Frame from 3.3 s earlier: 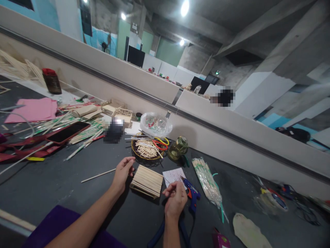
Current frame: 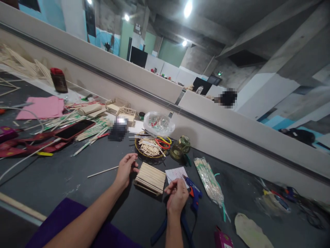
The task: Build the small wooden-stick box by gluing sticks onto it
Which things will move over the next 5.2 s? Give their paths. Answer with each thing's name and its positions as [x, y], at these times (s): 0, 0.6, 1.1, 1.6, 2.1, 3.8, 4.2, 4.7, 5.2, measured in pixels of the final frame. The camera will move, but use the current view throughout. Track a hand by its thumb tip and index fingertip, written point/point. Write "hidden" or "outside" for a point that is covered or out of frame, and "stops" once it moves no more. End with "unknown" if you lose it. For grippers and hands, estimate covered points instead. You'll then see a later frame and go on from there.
purple cloth pad: [81, 228] [81, 228] [81, 228] [81, 228] [81, 228] outside [111, 241] [120, 220] [120, 220]
left hand: [138, 156]/[137, 155] [137, 156]/[137, 155] [137, 156]/[137, 157] [136, 157]/[136, 157] [137, 157]/[137, 157] outside [109, 192]/[114, 187] [124, 164]/[124, 165] [126, 159]/[125, 161]
right hand: [180, 179]/[174, 184] [179, 179]/[173, 185] [179, 180]/[173, 185] [178, 181]/[172, 185] [177, 182]/[171, 187] outside [139, 234]/[138, 227] [181, 153]/[175, 152] [187, 172]/[183, 171]

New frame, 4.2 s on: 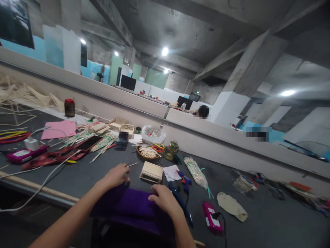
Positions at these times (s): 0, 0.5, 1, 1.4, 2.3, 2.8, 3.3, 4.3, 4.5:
purple cloth pad: [133, 207] [137, 194] [137, 194] [134, 200] [132, 199] stops
long wooden stick: [127, 166] [127, 166] [127, 166] [127, 162] [145, 156] [144, 157] [142, 159] stops
blue-handled cutters: [178, 198] [178, 198] [178, 198] [178, 198] [183, 192] [180, 184] [180, 184] [182, 193] [182, 193]
left hand: [127, 178]/[130, 175] [132, 164]/[132, 165] [134, 159]/[133, 162] [135, 156]/[138, 155] [150, 147]/[149, 146] [149, 149]/[149, 147] [148, 148]/[147, 149] stops
right hand: [151, 197]/[150, 192] [171, 145]/[168, 147] [177, 159]/[175, 160] [148, 192]/[147, 194] [177, 198]/[176, 192] [169, 155]/[168, 160] [182, 172]/[181, 176] [192, 198]/[190, 196] [191, 197]/[188, 194]

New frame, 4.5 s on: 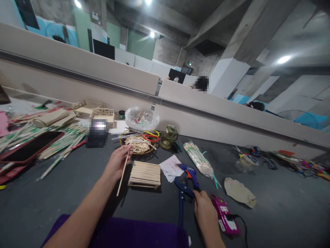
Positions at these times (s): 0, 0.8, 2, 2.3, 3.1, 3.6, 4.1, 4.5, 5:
long wooden stick: [124, 170] [139, 163] [166, 179] [160, 183] [146, 198] [140, 197] [150, 194] [149, 189] [149, 189]
small wooden-stick box: [145, 175] [145, 175] [145, 175] [144, 177] [146, 174] [151, 165] stops
left hand: [132, 147]/[133, 147] [132, 146]/[129, 149] [135, 159]/[135, 158] [141, 160]/[140, 164] [140, 161]/[143, 161] [141, 158]/[142, 156] [138, 158]/[141, 157] [139, 158]/[141, 157] [142, 162]/[142, 157]
right hand: [198, 199]/[192, 194] [147, 162]/[147, 164] [164, 155]/[163, 154] [154, 159]/[156, 156] [139, 178]/[137, 178] [137, 182]/[137, 172] [144, 179]/[142, 176] stops

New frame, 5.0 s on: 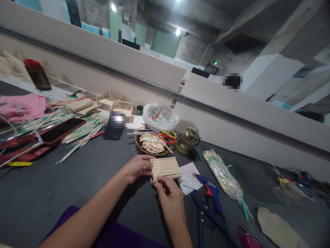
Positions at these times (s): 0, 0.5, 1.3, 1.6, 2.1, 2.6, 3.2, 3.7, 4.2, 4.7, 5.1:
long wooden stick: [160, 196] [160, 196] [160, 197] [159, 197] [160, 197] [162, 195] [162, 197] [182, 190] [161, 191] stops
left hand: [156, 165]/[156, 159] [157, 168]/[157, 159] [157, 168]/[157, 160] [158, 168]/[157, 160] [158, 168]/[157, 160] [158, 168]/[157, 160] [158, 168]/[157, 160] [152, 153]/[155, 158] [156, 167]/[154, 159] stops
right hand: [158, 184]/[155, 180] [159, 182]/[156, 179] [157, 182]/[154, 188] [157, 182]/[154, 187] [158, 182]/[154, 187] [162, 180]/[158, 185] [161, 188]/[156, 184] [181, 181]/[176, 187] [157, 183]/[157, 188] stops

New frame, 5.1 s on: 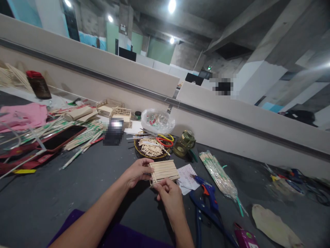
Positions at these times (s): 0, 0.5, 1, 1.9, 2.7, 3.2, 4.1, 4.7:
long wooden stick: [160, 193] [162, 198] [158, 198] [154, 200] stops
right hand: [156, 183]/[157, 189] [156, 184]/[157, 190] [158, 187]/[156, 195] [153, 189]/[152, 195] [152, 190]/[152, 195] [151, 190]/[150, 194] [154, 187]/[149, 188] [154, 187]/[150, 189]

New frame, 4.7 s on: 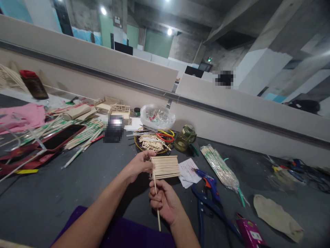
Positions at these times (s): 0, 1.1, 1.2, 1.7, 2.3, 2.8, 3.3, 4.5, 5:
long wooden stick: [156, 195] [156, 195] [157, 195] [157, 195] [157, 196] [157, 195] [160, 195] [147, 137] [153, 138]
small wooden-stick box: [166, 167] [166, 167] [166, 167] [165, 167] [166, 167] [165, 167] [160, 167] [156, 169] [159, 167]
left hand: [157, 166]/[156, 156] [156, 167]/[156, 156] [156, 166]/[156, 156] [156, 167]/[156, 156] [157, 167]/[156, 156] [156, 166]/[155, 155] [154, 160]/[151, 156] [149, 158]/[147, 157] [150, 157]/[148, 158]
right hand: [155, 182]/[152, 185] [155, 182]/[154, 185] [155, 182]/[154, 185] [156, 183]/[154, 185] [155, 182]/[154, 185] [156, 181]/[152, 184] [158, 185]/[157, 189] [158, 150]/[158, 155] [149, 181]/[149, 186]

